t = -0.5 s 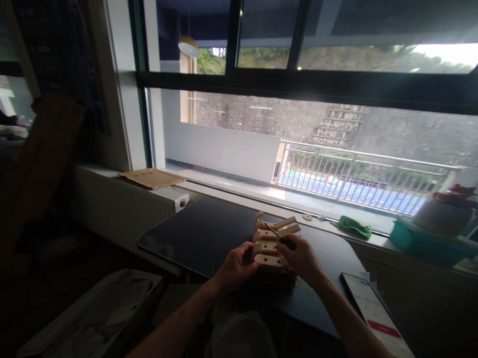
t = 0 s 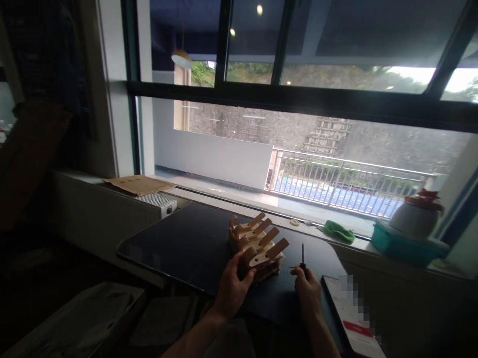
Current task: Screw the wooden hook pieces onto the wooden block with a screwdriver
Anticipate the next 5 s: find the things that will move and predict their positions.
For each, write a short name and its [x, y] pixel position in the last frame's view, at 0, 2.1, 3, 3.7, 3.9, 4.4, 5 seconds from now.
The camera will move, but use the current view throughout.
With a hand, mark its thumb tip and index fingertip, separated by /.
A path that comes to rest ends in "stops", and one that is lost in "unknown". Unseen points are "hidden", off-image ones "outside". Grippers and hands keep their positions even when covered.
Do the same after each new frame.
black-handled screwdriver: hidden [305, 273] [294, 264] [292, 261] [317, 268] [295, 263] [287, 264]
left hand: [252, 270]/[246, 253] [257, 247]/[252, 238] [256, 247]/[252, 240] [256, 248]/[253, 241] [258, 243]/[254, 235] [265, 270]/[260, 252] [251, 270]/[252, 264]

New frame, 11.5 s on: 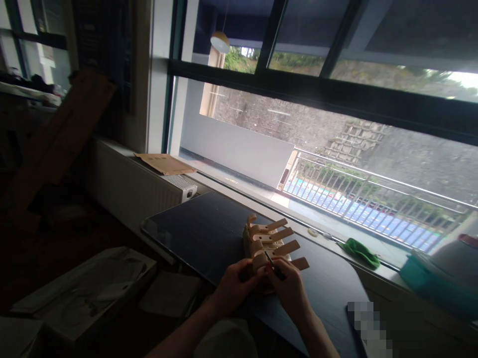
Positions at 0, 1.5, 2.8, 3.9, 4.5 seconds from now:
black-handled screwdriver: [274, 267] [295, 261] [274, 250] [273, 242] [277, 245]
left hand: [266, 275]/[263, 272] [267, 299]/[265, 265] [259, 298]/[267, 265] stops
right hand: [269, 266]/[265, 268] [297, 275]/[289, 266] [279, 250]/[276, 252] [271, 238]/[273, 238] [278, 241]/[276, 238]

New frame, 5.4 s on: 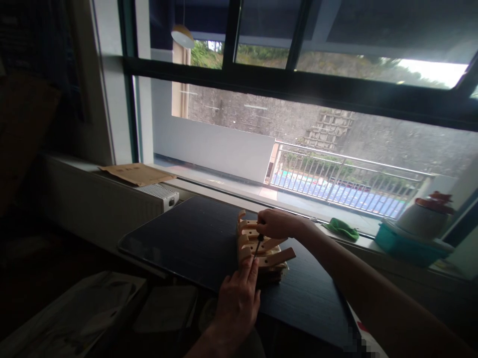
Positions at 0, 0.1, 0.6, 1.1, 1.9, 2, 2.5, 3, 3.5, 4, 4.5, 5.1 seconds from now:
right hand: [258, 229]/[260, 231] [258, 231]/[259, 232] [262, 238]/[260, 236] [257, 232]/[258, 234] [255, 228]/[258, 233] [257, 230]/[259, 233] [257, 234]/[262, 235] [259, 235]/[261, 235] [259, 237]/[262, 238] [257, 233]/[260, 235] stops

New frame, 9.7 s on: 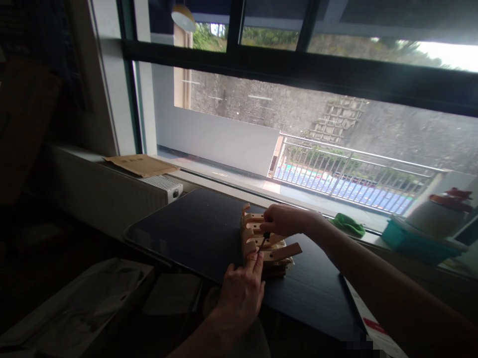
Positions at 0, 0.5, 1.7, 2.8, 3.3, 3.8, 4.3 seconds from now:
right hand: [262, 230]/[268, 233] [265, 229]/[265, 230] [264, 231]/[266, 234] [262, 232]/[265, 236] [271, 235]/[263, 237] stops

